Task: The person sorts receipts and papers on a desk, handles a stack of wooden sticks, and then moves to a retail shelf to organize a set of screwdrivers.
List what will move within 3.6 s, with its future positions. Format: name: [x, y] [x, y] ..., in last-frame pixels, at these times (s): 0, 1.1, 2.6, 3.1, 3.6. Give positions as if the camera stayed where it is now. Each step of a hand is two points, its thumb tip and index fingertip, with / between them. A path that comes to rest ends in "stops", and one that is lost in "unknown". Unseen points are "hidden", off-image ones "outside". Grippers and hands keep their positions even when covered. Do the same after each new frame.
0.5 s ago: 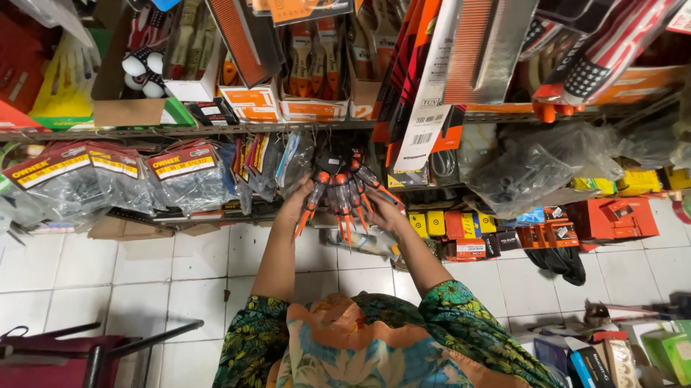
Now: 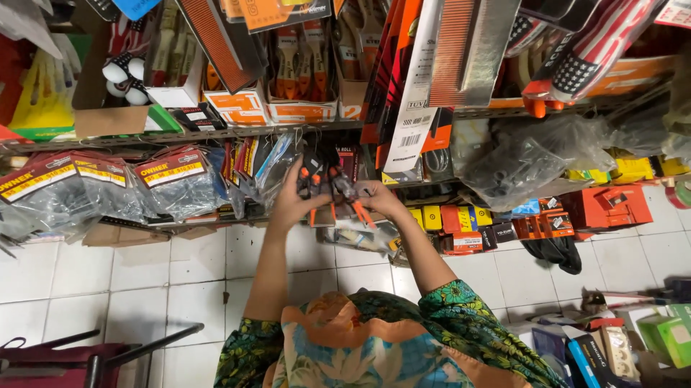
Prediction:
bunch of orange and black screwdrivers: [333, 188] [334, 179] [328, 176] [331, 183] [312, 178]
left hand: [331, 205]/[302, 159] [357, 201]/[347, 187] [338, 187]/[320, 175] [338, 200]/[321, 183] [338, 208]/[329, 202]
right hand: [346, 200]/[352, 195] [375, 195]/[370, 183] [366, 192]/[365, 176] [357, 193]/[357, 179] [343, 246]/[345, 238]

